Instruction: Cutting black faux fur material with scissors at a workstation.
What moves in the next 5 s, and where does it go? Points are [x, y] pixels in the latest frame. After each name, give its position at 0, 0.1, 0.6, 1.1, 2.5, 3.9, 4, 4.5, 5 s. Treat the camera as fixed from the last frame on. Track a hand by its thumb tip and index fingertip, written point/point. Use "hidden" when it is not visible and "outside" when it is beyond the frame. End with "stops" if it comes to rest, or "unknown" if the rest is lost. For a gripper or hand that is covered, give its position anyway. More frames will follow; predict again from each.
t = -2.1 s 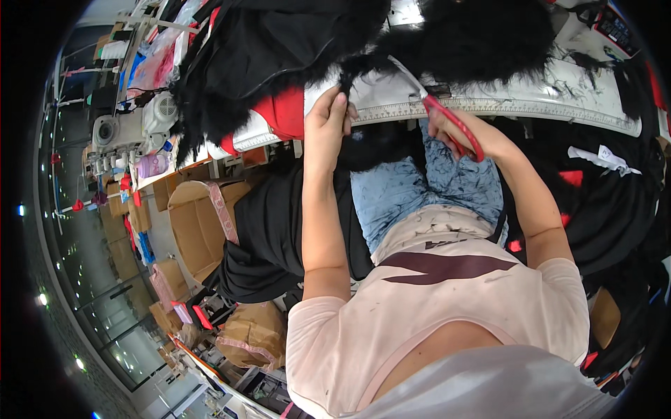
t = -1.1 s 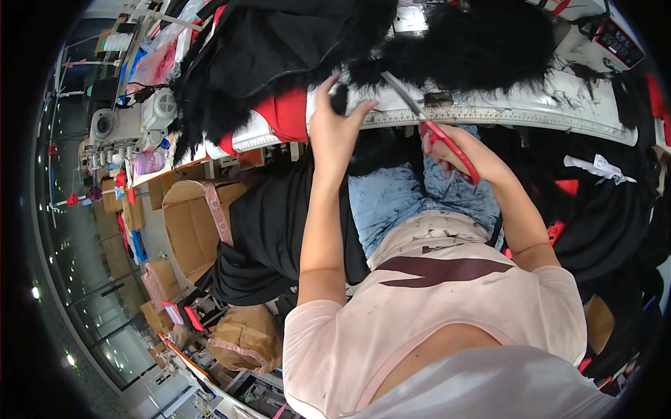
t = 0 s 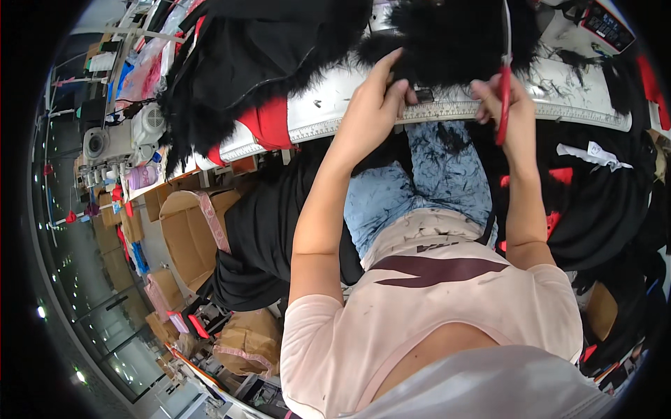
red-handled scissors: [505, 73] [489, 85] [476, 135] [484, 100] [513, 77] [438, 108] [439, 107] [444, 106] [439, 111]
short black fur strip: [446, 75] [430, 93] [427, 162] [395, 125] [444, 57] [458, 62] [458, 61] [457, 62] [447, 63]
left hand: [406, 85]/[401, 56] [413, 104]/[408, 69] [418, 165]/[423, 133] [322, 156]/[319, 150] [385, 62]/[379, 62] [392, 68]/[382, 64] [387, 68]/[376, 66] [392, 72]/[387, 65] [338, 87]/[331, 80]
right hand: [474, 82]/[480, 86] [451, 102]/[456, 97] [441, 160]/[453, 152] [467, 112]/[478, 108] [497, 87]/[495, 82] [430, 125]/[438, 130] [431, 125]/[439, 129] [435, 123]/[445, 126] [436, 126]/[445, 145]

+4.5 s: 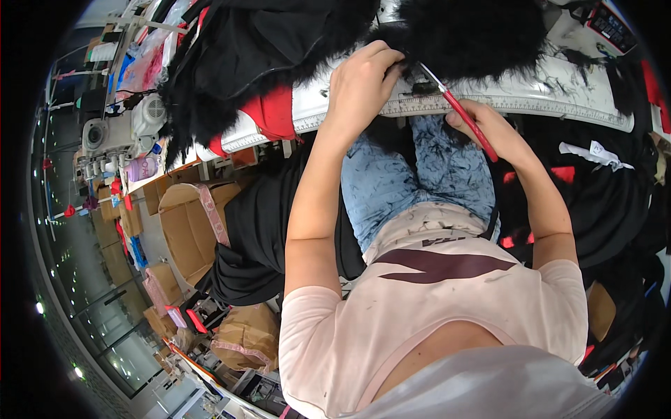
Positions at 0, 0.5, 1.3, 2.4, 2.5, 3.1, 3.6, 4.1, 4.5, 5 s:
red-handled scissors: [452, 101] [447, 105] [497, 119] [496, 106] [496, 105] [577, 39] [446, 98] stops
short black fur strip: hidden hidden [417, 135] [392, 112] [392, 111] [461, 43] [465, 45] stops
left hand: [401, 64]/[396, 56] [345, 77]/[338, 70] [374, 148]/[368, 139] [315, 133]/[309, 127] [314, 131]/[308, 125] [375, 53]/[362, 49] [400, 48]/[391, 44] stops
right hand: [443, 117]/[451, 120] [444, 119]/[451, 139] [466, 133]/[476, 125] [478, 106]/[484, 105] [479, 105]/[484, 104] [553, 36]/[562, 36] [440, 117]/[444, 122] [439, 120]/[446, 128] [437, 117]/[438, 126] [436, 117]/[436, 124]

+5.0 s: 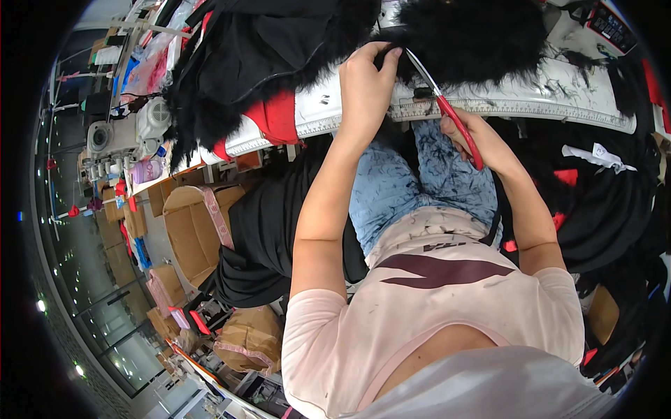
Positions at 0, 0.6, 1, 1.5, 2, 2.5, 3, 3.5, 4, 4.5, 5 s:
red-handled scissors: [443, 104] [442, 106] [445, 107] [442, 107] [440, 103] [446, 96] [440, 50] [412, 39] [448, 113] [448, 114] [423, 95]
short black fur strip: [467, 49] [467, 51] [466, 51] [467, 52] [463, 50] [462, 53] [474, 59] [474, 55] [465, 57] [465, 58] [452, 55]
left hand: [397, 51]/[389, 48] [397, 55]/[390, 53] [393, 51]/[382, 47] [396, 53]/[386, 49] [390, 54]/[381, 49] [387, 66]/[384, 67] [402, 66]/[399, 65] [391, 69]/[392, 75] [397, 62]/[396, 64] [395, 61]/[391, 64] [372, 64]/[370, 60]
right hand: [437, 121]/[438, 128] [433, 123]/[436, 128] [437, 127]/[444, 133] [434, 125]/[438, 133] [432, 117]/[435, 125] [437, 107]/[448, 130] [446, 75]/[454, 55] [433, 63]/[433, 42] [444, 133]/[450, 138] [443, 130]/[448, 139] [419, 110]/[427, 119]

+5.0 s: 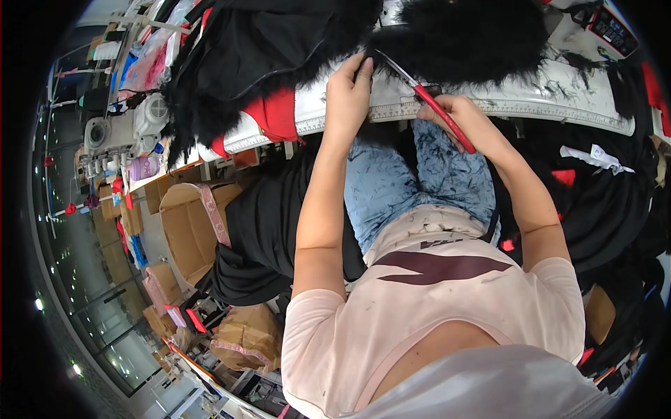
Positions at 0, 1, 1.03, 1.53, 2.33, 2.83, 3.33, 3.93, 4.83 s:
red-handled scissors: [423, 94] [449, 131] [452, 134] [505, 122] [495, 108] [496, 108] [495, 107] [495, 108] [505, 85]
short black fur strip: hidden [410, 152] [411, 152] [416, 132] [388, 118] [390, 116] [389, 115] [390, 116] [462, 44]
left hand: [372, 62]/[370, 58] [412, 152]/[410, 146] [414, 152]/[413, 146] [345, 156]/[348, 146] [312, 139]/[307, 133] [308, 137]/[307, 131] [313, 140]/[315, 141] [316, 137]/[312, 129] [403, 49]/[397, 53]
right hand: [418, 109]/[427, 118] [423, 153]/[432, 143] [426, 155]/[435, 145] [480, 122]/[489, 122] [480, 110]/[488, 106] [480, 110]/[488, 106] [479, 109]/[487, 105] [479, 109]/[487, 106] [489, 97]/[490, 89]

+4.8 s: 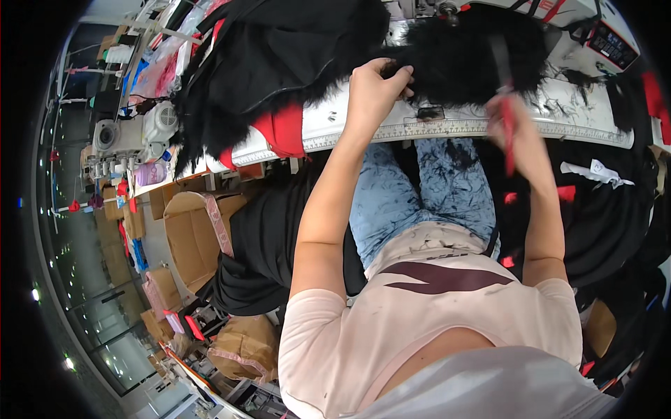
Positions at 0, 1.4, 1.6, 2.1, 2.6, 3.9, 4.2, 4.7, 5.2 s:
red-handled scissors: [507, 105] [454, 115] [464, 117] [463, 137] [478, 167] [540, 231] [551, 220] [574, 235] [514, 217]
short black fur strip: [467, 65] [472, 73] [460, 77] hidden hidden hidden hidden hidden hidden
long black fur boa: hidden hidden hidden hidden hidden [540, 207] [528, 217] [522, 219] [349, 160]
left hand: [410, 69]/[405, 73] [413, 78]/[408, 75] [391, 91]/[390, 82] [407, 90]/[401, 73] [473, 56]/[475, 49] [541, 218]/[532, 222] [531, 215]/[525, 218] [514, 190]/[516, 186] [157, 104]/[158, 89]
right hand: [492, 117]/[493, 109] [446, 123]/[458, 149] [452, 111]/[455, 145] [451, 138]/[465, 159] [472, 186]/[483, 191] [528, 230]/[532, 230] [531, 224]/[545, 212] [563, 227]/[566, 235] [504, 227]/[508, 221]

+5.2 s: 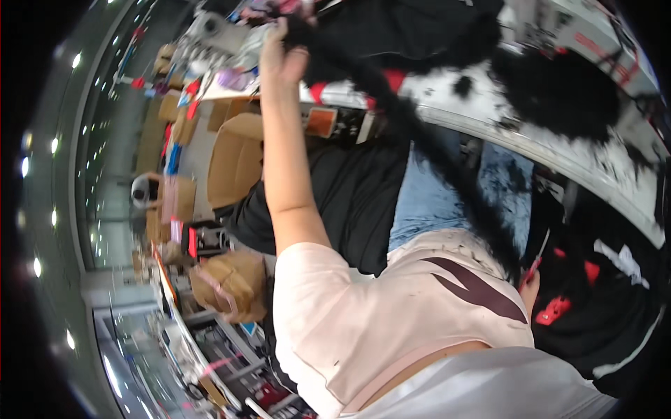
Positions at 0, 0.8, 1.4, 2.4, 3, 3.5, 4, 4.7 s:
red-handled scissors: [536, 264] [533, 121] [480, 98] hidden [558, 167] [557, 218] [577, 220] [612, 224]
long black fur boa: [419, 136] [407, 172] [421, 154] [330, 166] [480, 204] [502, 155] [397, 155] [465, 184]
left hand: [278, 19]/[283, 9] [339, 86]/[355, 98] [390, 102]/[400, 103] [198, 122]/[201, 118] [501, 173]/[491, 181] [447, 123]/[446, 148] [246, 147]/[249, 138] [278, 141]/[280, 140]
right hand: [523, 269]/[528, 266] [491, 135]/[494, 130] [437, 113]/[434, 107] [546, 214]/[553, 206] [515, 159]/[519, 151] [552, 154]/[556, 145] [599, 203]/[606, 198] [586, 198]/[590, 192]

